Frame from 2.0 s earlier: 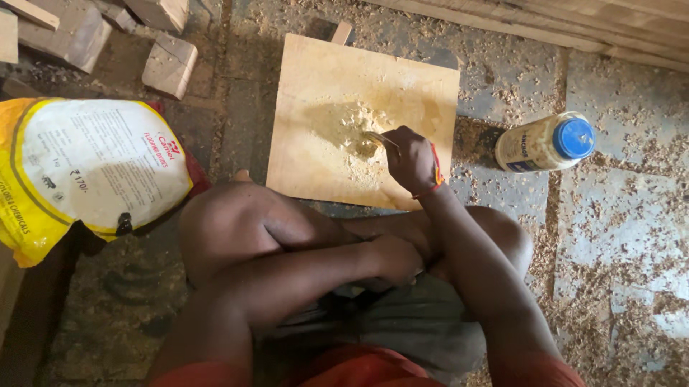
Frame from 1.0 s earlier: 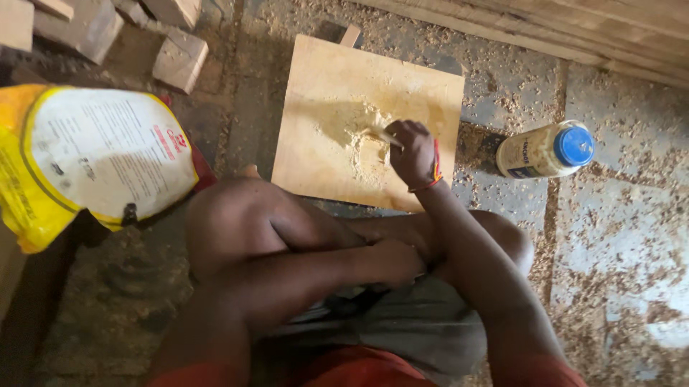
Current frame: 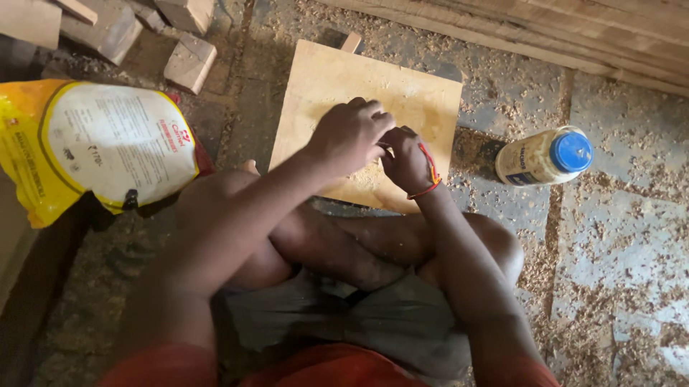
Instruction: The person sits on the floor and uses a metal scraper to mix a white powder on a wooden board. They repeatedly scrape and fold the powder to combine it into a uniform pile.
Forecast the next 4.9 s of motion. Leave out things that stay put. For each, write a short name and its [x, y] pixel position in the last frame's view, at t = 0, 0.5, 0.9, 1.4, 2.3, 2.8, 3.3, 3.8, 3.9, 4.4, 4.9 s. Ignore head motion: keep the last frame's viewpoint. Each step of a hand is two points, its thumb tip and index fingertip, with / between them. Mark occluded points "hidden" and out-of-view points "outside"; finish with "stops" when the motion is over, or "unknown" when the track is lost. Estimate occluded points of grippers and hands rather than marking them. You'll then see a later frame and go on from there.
flat metal scraper: [385, 148] [302, 97] [331, 102] [377, 110] [421, 115] [412, 120] [374, 127] [351, 187] [354, 177] [370, 128] [383, 111]
pile of off-white powder mixture: [364, 131] [367, 131] [367, 127] [378, 135] [372, 138] [366, 127] [351, 127] [357, 127] [358, 128] [352, 117] [362, 119]
left hand: [381, 151]/[385, 127] [288, 85]/[281, 81] [324, 97]/[321, 96] [369, 99]/[364, 96] [370, 102]/[380, 69] [350, 79]/[343, 34] [349, 83]/[341, 59] [351, 84]/[345, 56] [351, 84]/[346, 55] [348, 84]/[345, 66] [344, 92]/[345, 82]
right hand: [379, 151]/[375, 140] [391, 136]/[393, 129] [400, 127]/[402, 125] [405, 131]/[409, 128] [425, 121]/[429, 112] [413, 121]/[418, 120] [380, 128]/[379, 126] [357, 207]/[345, 187] [359, 191]/[348, 171] [380, 131]/[375, 125] [387, 115]/[387, 114]

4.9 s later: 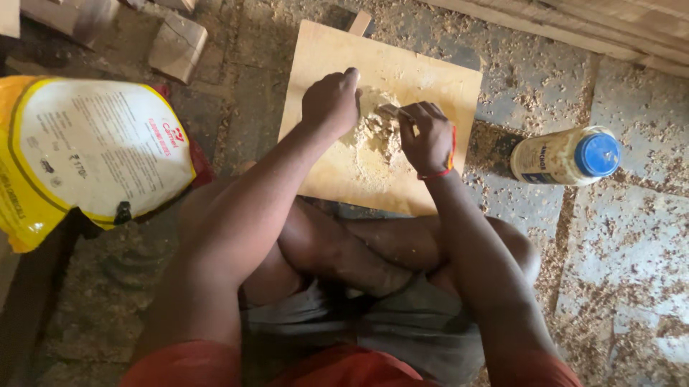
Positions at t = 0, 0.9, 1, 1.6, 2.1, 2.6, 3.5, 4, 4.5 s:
flat metal scraper: [394, 112] [394, 116] [394, 118] [405, 108] [407, 84] [434, 95] [373, 125] [445, 142] [412, 127]
left hand: [351, 89]/[351, 78] [358, 91]/[351, 85] [358, 89]/[351, 84] [357, 92]/[352, 87] [348, 93]/[350, 88] [347, 99]/[351, 94] [346, 98]/[349, 92] [351, 98]/[354, 92] [352, 97]/[357, 90]
right hand: [399, 116]/[399, 115] [404, 122]/[406, 122] [402, 122]/[404, 120] [410, 113]/[414, 118] [405, 90]/[411, 99] [430, 108]/[435, 114] [384, 129]/[381, 125] [441, 146]/[437, 154] [400, 131]/[395, 139]

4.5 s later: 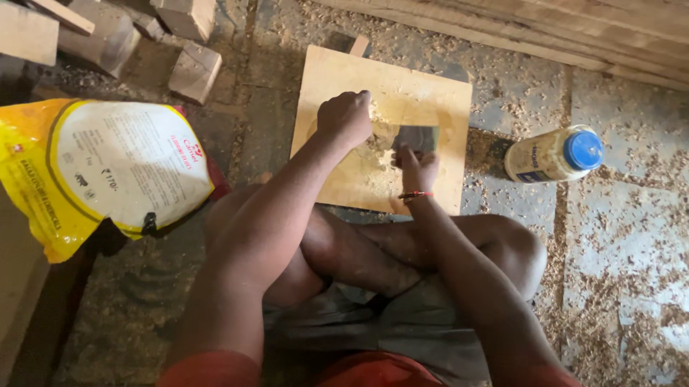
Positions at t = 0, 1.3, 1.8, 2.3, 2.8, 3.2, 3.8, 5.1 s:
flat metal scraper: [412, 139] [384, 185] [400, 161] [372, 189] [376, 159] [369, 157] [392, 161] [431, 90]
left hand: [357, 114]/[361, 107] [361, 108]/[373, 92] [355, 106]/[368, 92] [353, 109]/[363, 97] [349, 102]/[354, 93] [349, 84]/[349, 75] [356, 97]/[354, 84] [375, 86]/[372, 61]
right hand: [402, 143]/[397, 151] [406, 186]/[399, 184] [405, 178]/[411, 173] [391, 196]/[388, 192] [393, 165]/[400, 159] [379, 164]/[385, 150] [408, 157]/[406, 151] [441, 97]/[435, 91]

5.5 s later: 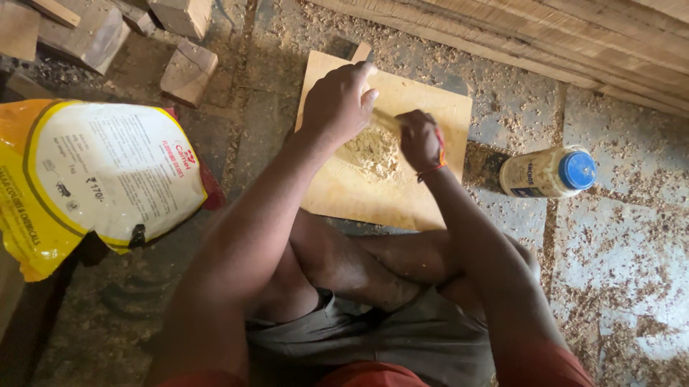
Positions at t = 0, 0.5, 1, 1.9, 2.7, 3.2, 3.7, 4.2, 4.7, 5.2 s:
flat metal scraper: [389, 120] [418, 133] [426, 142] [422, 147] [423, 144] [423, 147] [408, 150] [404, 157] [412, 152] [406, 164]
pile of off-white powder mixture: [372, 149] [389, 157] [389, 157] [389, 157] [389, 157] [389, 157] [389, 157] [381, 150] stops
left hand: [375, 91]/[371, 66] [376, 101]/[371, 78] [401, 159]/[428, 156] [388, 122]/[391, 115] [376, 119]/[404, 118] [371, 132]/[402, 125] [397, 120]/[398, 112] [382, 105]/[371, 110] [387, 106]/[377, 110] [376, 109]/[382, 113]
right hand: [407, 123]/[400, 117] [428, 143]/[423, 135] [432, 156]/[432, 138] [430, 157]/[431, 142] [419, 161]/[429, 139] [417, 165]/[426, 142] [415, 168]/[414, 150] [418, 178]/[413, 165] [417, 169]/[410, 159] [410, 176]/[403, 160]

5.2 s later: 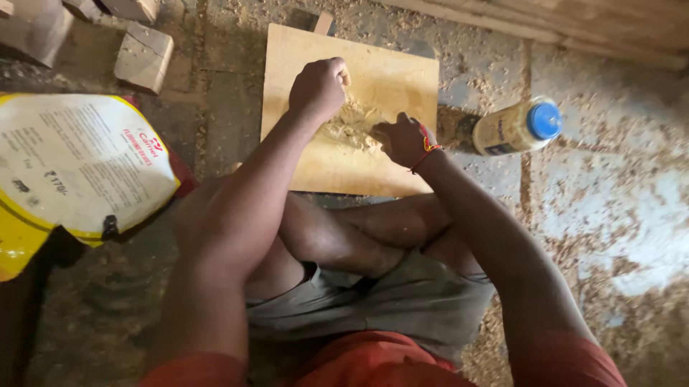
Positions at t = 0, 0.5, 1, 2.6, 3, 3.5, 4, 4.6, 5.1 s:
flat metal scraper: [377, 134] [371, 113] [383, 137] [378, 139] [383, 133] [366, 132] [380, 143] [386, 146] [348, 148]
left hand: [339, 78]/[345, 82] [337, 77]/[339, 79] [342, 68]/[346, 57] unknown
right hand: [382, 146]/[373, 131] [380, 115]/[382, 112] [387, 136]/[388, 136] [373, 121]/[377, 128] [379, 119]/[373, 119] [384, 147]/[367, 131] [386, 156]/[375, 139] [390, 155]/[380, 142] [362, 158]/[358, 157]

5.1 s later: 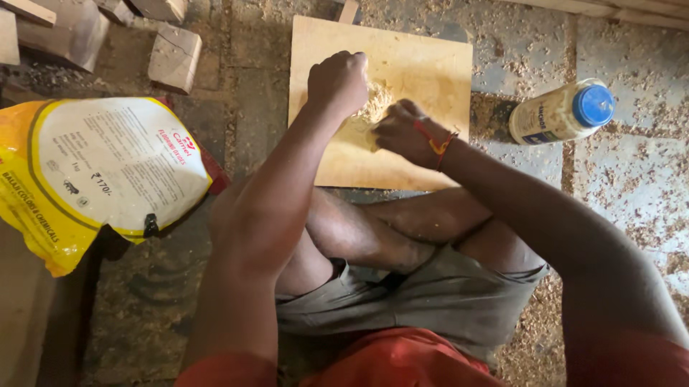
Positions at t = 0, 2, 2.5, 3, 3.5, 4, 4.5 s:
flat metal scraper: [370, 137] [412, 119] [400, 121] [406, 120] [395, 97] [384, 102] [409, 123]
pile of off-white powder mixture: [375, 106] [380, 120] [379, 120] [388, 109] [391, 120] [384, 118] [385, 112]
left hand: [353, 77]/[357, 71] [362, 52]/[358, 52] [379, 61]/[370, 51] [379, 65]/[372, 65] [381, 60]/[372, 53] [378, 71]/[370, 62] [371, 83]/[367, 75]
right hand: [385, 147]/[381, 146] [411, 118]/[406, 118] [404, 131]/[400, 116] [425, 128]/[405, 119] [406, 99]/[392, 99] [402, 109]/[388, 101] [417, 138]/[406, 121]

